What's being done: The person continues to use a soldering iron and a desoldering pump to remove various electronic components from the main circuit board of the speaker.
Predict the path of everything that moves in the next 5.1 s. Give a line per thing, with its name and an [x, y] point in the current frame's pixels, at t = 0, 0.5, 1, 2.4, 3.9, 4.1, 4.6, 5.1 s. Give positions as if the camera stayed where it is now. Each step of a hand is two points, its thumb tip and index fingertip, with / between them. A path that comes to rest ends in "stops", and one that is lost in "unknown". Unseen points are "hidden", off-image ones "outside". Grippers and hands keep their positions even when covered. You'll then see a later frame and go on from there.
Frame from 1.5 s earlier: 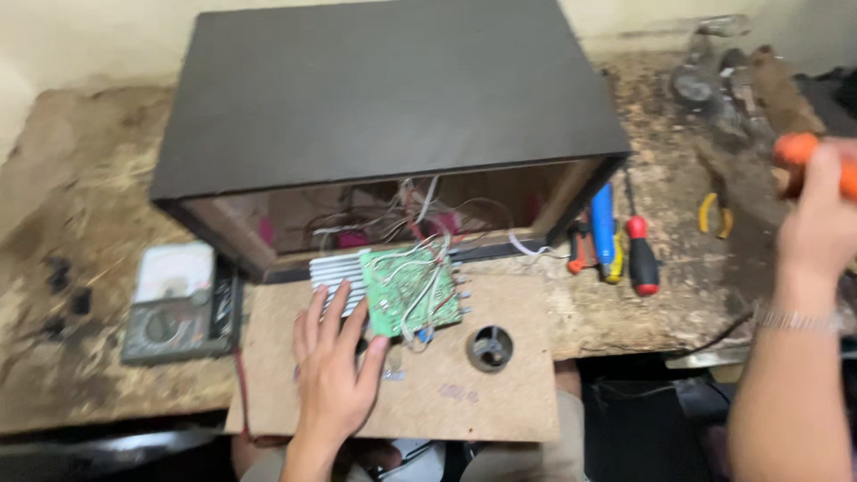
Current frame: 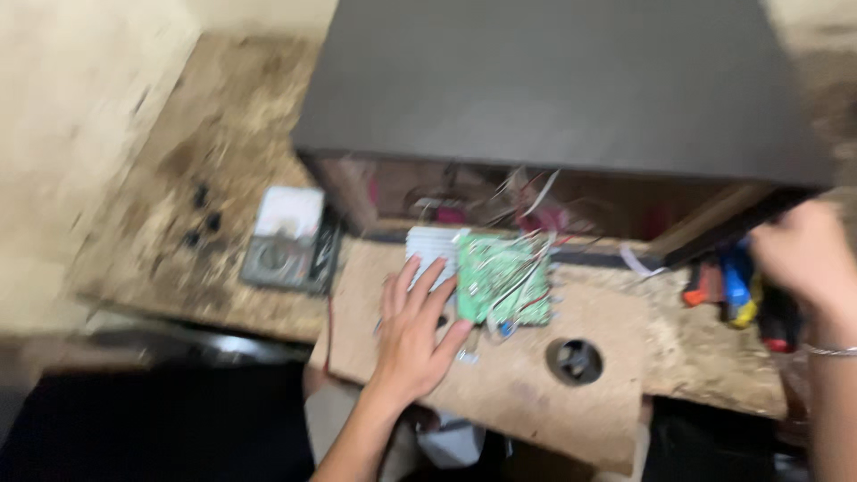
black and orange utility knife: hidden hidden hidden [574, 258] [599, 274] stops
left hand: [467, 321]/[456, 279] [451, 324]/[445, 295] [449, 322]/[451, 295] stops

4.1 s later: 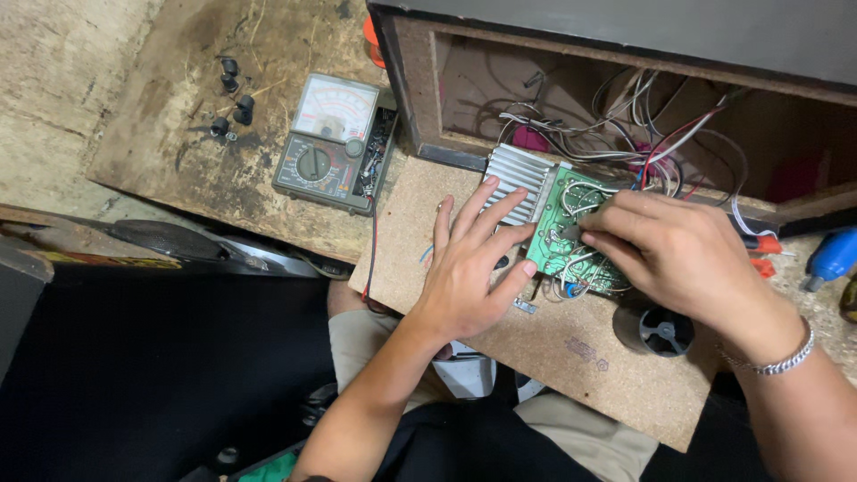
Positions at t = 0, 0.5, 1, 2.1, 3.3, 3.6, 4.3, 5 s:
black and orange utility knife: [747, 242] [750, 242] [747, 241] [749, 247] [751, 246] [746, 250] [749, 262] [748, 265]

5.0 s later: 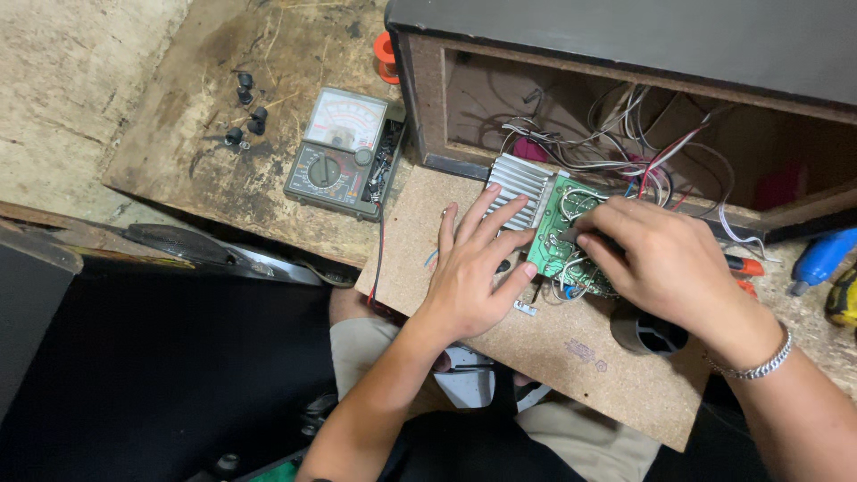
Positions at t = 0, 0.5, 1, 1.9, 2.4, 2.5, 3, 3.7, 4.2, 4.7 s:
black and orange utility knife: [732, 262] [730, 269] [727, 265] [728, 239] [720, 219] [721, 216] [726, 220] [725, 217] [718, 227] [696, 224]
left hand: [532, 269]/[536, 241] [532, 270]/[536, 242] [531, 268]/[535, 241] [530, 268]/[534, 240] [527, 265]/[535, 240] [527, 264]/[535, 240] [532, 265]/[536, 242] [530, 267]/[534, 244] [528, 267]/[534, 243] [530, 268]/[547, 220]

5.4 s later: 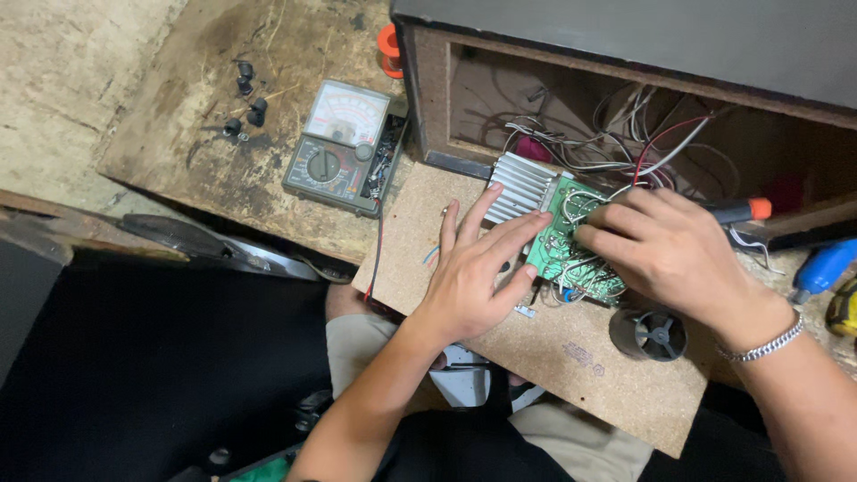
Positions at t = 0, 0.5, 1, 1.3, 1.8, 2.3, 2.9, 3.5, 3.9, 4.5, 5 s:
black and orange utility knife: [712, 214] [701, 205] [708, 212] [715, 237] [714, 235] [716, 244] [717, 255] [717, 261] [722, 258] [724, 276] [714, 285]
right hand: [598, 240]/[585, 234] [595, 244]/[577, 235] [588, 244]/[578, 229] [583, 238]/[595, 239] [579, 240]/[595, 245] [576, 245]/[592, 248] [583, 242]/[592, 250] [581, 244]/[593, 251] [582, 250]/[596, 252] [586, 251]/[601, 267] [582, 242]/[595, 263]

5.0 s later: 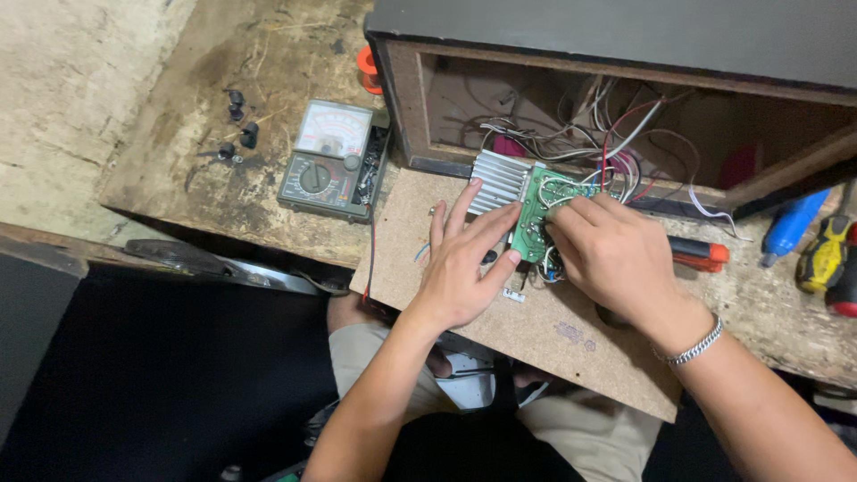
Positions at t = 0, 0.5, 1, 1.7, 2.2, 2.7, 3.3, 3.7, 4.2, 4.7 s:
black and orange utility knife: [676, 248] [678, 255] [678, 247] [677, 251] [680, 248] [680, 246] [684, 253] [686, 205] [673, 195] [641, 150]
right hand: [557, 223]/[570, 241] [559, 223]/[566, 233] [555, 228]/[565, 238] [555, 226]/[563, 234] [556, 230]/[565, 240] [554, 232]/[567, 242] [556, 221]/[573, 236] [576, 227]/[559, 217] [567, 222]/[558, 213] [559, 228]/[547, 219]

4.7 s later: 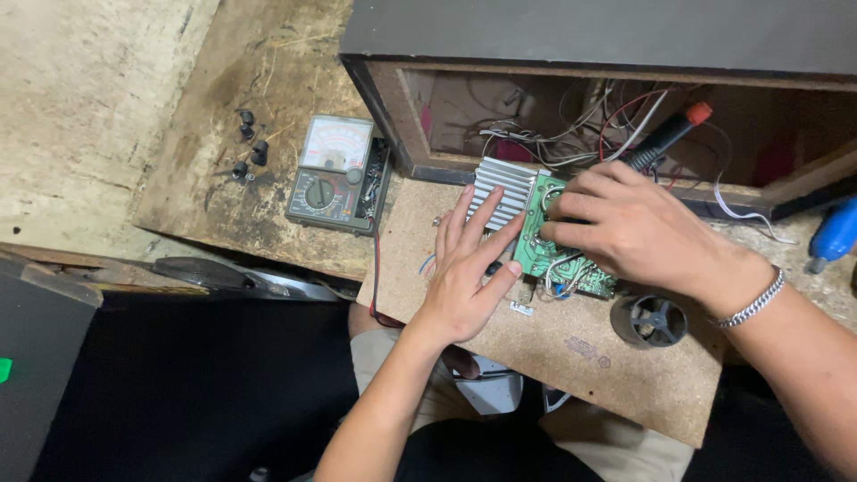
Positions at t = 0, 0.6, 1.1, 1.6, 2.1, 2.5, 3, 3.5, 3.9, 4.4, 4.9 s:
black and orange utility knife: [645, 155] [646, 156] [647, 161] [649, 166] [649, 162] [657, 166] [654, 166] [673, 192] [694, 201] [688, 212] [689, 222]
right hand: [559, 241]/[546, 232] [560, 241]/[550, 234] [560, 244]/[549, 235] [556, 240]/[547, 233] [554, 240]/[545, 231] [556, 239]/[549, 231] [561, 240]/[553, 236] [558, 233]/[552, 224] [590, 236]/[573, 223] [568, 244]/[558, 229] [569, 253]/[552, 231]

